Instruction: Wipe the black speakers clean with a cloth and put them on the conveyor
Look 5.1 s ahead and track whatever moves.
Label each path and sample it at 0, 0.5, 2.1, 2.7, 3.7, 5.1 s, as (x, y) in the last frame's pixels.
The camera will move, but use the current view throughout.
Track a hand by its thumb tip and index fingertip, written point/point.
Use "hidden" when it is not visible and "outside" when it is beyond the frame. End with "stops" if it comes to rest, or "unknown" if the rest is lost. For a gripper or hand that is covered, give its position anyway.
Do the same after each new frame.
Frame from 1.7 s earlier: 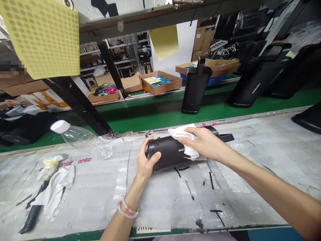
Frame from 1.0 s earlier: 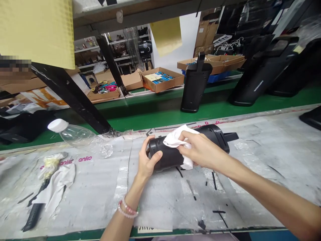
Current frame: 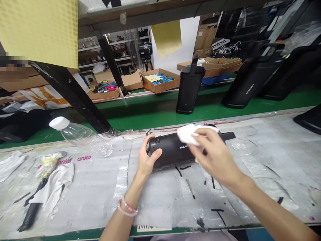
black speaker with handle: (182, 147) (185, 144) (186, 148) (188, 146) (188, 147) (192, 148)
white wiping cloth: (193, 135) (178, 140) (183, 139) (238, 125) (202, 125) (207, 128)
left hand: (161, 149)/(155, 136) (161, 149)/(155, 136) (161, 154)/(155, 137) (162, 154)/(155, 137) (165, 151)/(159, 132) (177, 151)/(170, 138)
right hand: (193, 141)/(188, 139) (186, 156)/(175, 150) (186, 155)/(179, 150) (215, 146)/(212, 134) (208, 126)/(204, 123) (213, 130)/(208, 127)

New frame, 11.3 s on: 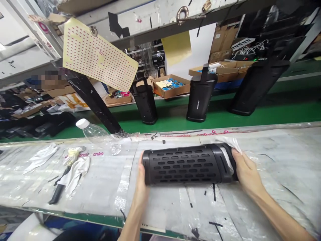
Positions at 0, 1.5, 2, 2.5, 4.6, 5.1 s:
black speaker with handle: (188, 165) (196, 190) (190, 191) (187, 190) (164, 167) (234, 192)
white wiping cloth: (236, 149) (151, 180) (221, 169) (247, 174) (192, 141) (266, 147)
left hand: (137, 161)/(141, 151) (167, 218)/(152, 179) (165, 216)/(147, 179) (236, 229)/(222, 170) (155, 175)/(153, 147) unknown
right hand: (229, 150)/(221, 150) (155, 193)/(145, 179) (235, 186)/(216, 171) (256, 182)/(244, 177) (198, 170)/(187, 143) (268, 143)/(256, 164)

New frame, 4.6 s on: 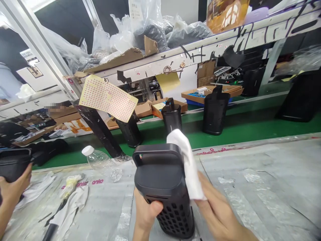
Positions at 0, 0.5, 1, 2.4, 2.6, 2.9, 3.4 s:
black speaker with handle: (165, 191) (223, 210) (190, 181) (144, 131) stops
black speaker with handle: (172, 118) (172, 118) (172, 118) hidden (159, 128) (184, 147) (192, 155)
white wiping cloth: (187, 163) (236, 166) (213, 142) hidden (159, 113) (257, 132) (249, 144)
right hand: (195, 191)/(182, 165) (233, 163)/(236, 181) (196, 130)/(197, 136) unknown

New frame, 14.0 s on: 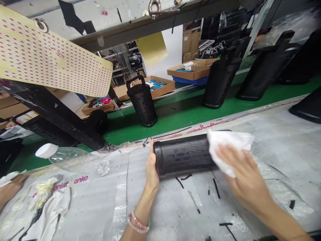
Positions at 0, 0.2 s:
white wiping cloth: (228, 147) (243, 147)
right hand: (224, 170)/(217, 152) (238, 157)/(241, 138)

